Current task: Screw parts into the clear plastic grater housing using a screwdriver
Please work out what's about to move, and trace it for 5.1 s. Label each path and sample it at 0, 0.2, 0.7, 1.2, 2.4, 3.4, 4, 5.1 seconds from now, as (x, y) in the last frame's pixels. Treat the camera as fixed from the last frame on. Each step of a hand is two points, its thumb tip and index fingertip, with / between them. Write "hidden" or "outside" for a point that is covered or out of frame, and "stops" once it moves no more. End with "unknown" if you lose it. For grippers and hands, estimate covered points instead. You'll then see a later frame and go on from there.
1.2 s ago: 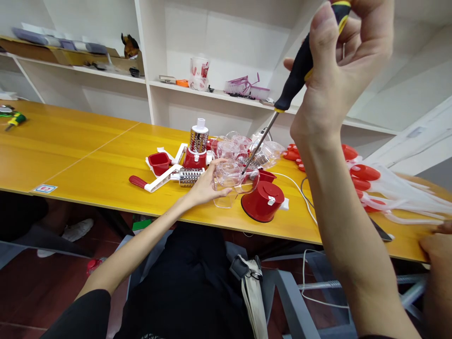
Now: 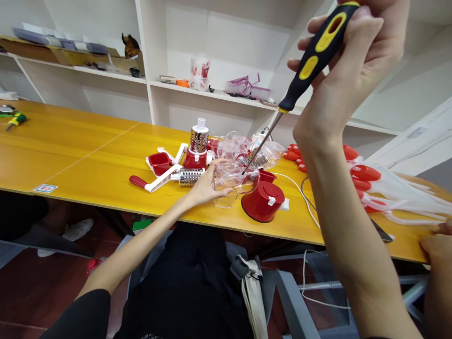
black and yellow screwdriver: (295, 89) (294, 90) (291, 89) (293, 89) (295, 88) (295, 88) (299, 90) (313, 89)
right hand: (367, 4)/(345, 6) (336, 6)/(334, 6) (342, 14)/(333, 2) (351, 18)/(342, 2) (341, 25)/(346, 5) (348, 31)/(348, 12) (330, 36)/(367, 6) (358, 19)/(387, 10)

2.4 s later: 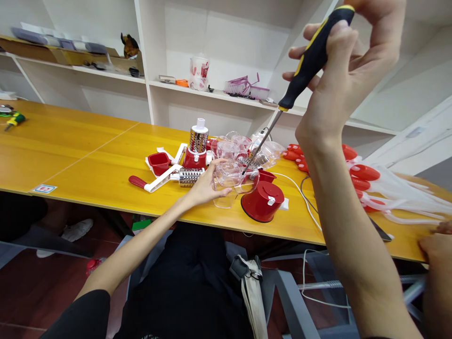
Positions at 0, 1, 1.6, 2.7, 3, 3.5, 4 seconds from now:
black and yellow screwdriver: (295, 89) (294, 89) (298, 90) (312, 89) (307, 90) stops
right hand: (340, 25)/(345, 5) (347, 32)/(347, 13) (329, 37)/(366, 6) (356, 20)/(386, 10) (357, 18)/(387, 5) (346, 26)/(373, 14) (344, 24)/(372, 13)

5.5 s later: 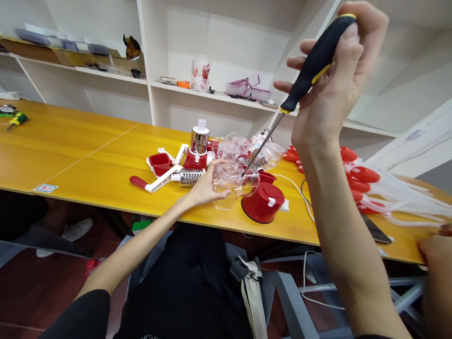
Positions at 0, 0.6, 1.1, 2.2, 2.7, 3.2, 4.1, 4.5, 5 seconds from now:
black and yellow screwdriver: (297, 91) (296, 89) (330, 100) (315, 95) (298, 94) (281, 91) (264, 86) (253, 85) (254, 85)
clear plastic grater housing: (232, 183) (232, 183) (230, 180) (226, 186) (220, 186) (218, 186) (215, 186) stops
left hand: (230, 193)/(226, 163) (230, 194)/(227, 163) (236, 189)/(231, 153) (233, 186)/(227, 174) (220, 177)/(221, 174) (230, 188)/(230, 170) (222, 175)/(227, 172) stops
right hand: (347, 31)/(342, 14) (340, 27)/(350, 1) (398, 50)/(423, 36) (376, 34)/(395, 18) (345, 37)/(361, 19) (318, 32)/(335, 9) (288, 21)/outside outside outside

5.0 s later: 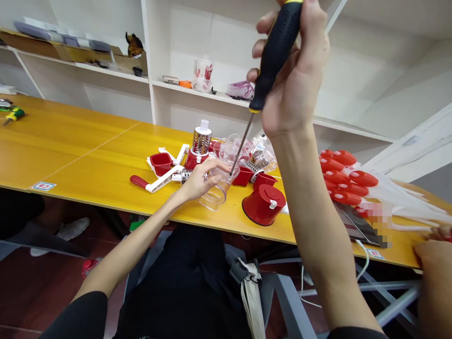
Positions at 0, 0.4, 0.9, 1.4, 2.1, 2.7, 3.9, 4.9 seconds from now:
black and yellow screwdriver: (262, 87) (270, 87) (261, 85) (271, 87) (264, 87) (271, 86) (273, 90) (277, 88)
clear plastic grater housing: (217, 187) (216, 187) (216, 187) (216, 187) (216, 187) (217, 185) (230, 186) (233, 186)
left hand: (225, 178)/(230, 174) (225, 178)/(231, 173) (224, 178)/(230, 174) (225, 178)/(231, 174) (224, 178)/(230, 174) (223, 172)/(230, 173) (245, 164)/(239, 168) (255, 154)/(246, 161)
right hand: outside outside/(284, 2) outside outside/(283, 9) outside/(279, 4) outside/(268, 32) (296, 27)/(283, 43) (305, 27)/(289, 35)

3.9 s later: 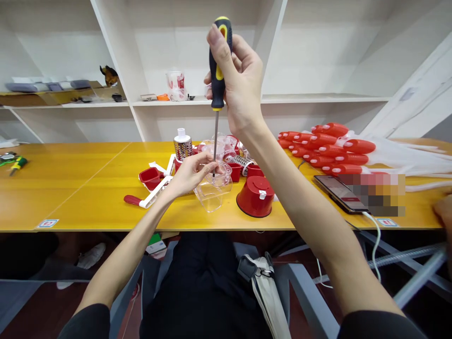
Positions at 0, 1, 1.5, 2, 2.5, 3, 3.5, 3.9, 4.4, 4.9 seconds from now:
black and yellow screwdriver: (218, 93) (220, 90) (218, 90) (231, 91) (233, 93) (236, 93) (241, 92) (234, 93) (229, 94) (230, 94)
left hand: (220, 164)/(216, 169) (224, 154)/(219, 161) (231, 154)/(218, 160) (239, 158)/(223, 160) (238, 159)/(223, 161) (222, 186)/(216, 167) (214, 186)/(215, 172) stops
right hand: (210, 37)/(211, 51) (220, 35)/(214, 43) unknown

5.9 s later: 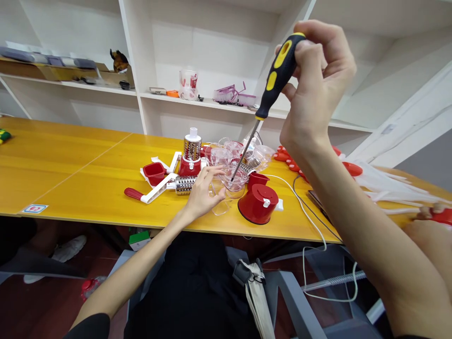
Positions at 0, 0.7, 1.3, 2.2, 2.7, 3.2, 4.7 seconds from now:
black and yellow screwdriver: (267, 102) (266, 102) (269, 102) (268, 102) (266, 102) (269, 101) (288, 100)
left hand: (224, 188)/(225, 177) (224, 188)/(225, 176) (224, 188)/(225, 176) (224, 188)/(225, 176) (224, 188)/(225, 176) (223, 189)/(225, 176) (225, 196)/(220, 168)
right hand: (302, 49)/(296, 36) (287, 44)/(294, 35) (304, 50)/(300, 31) (303, 45)/(299, 38) (282, 50)/(288, 34) (294, 53)/(298, 35) (313, 61)/(316, 61)

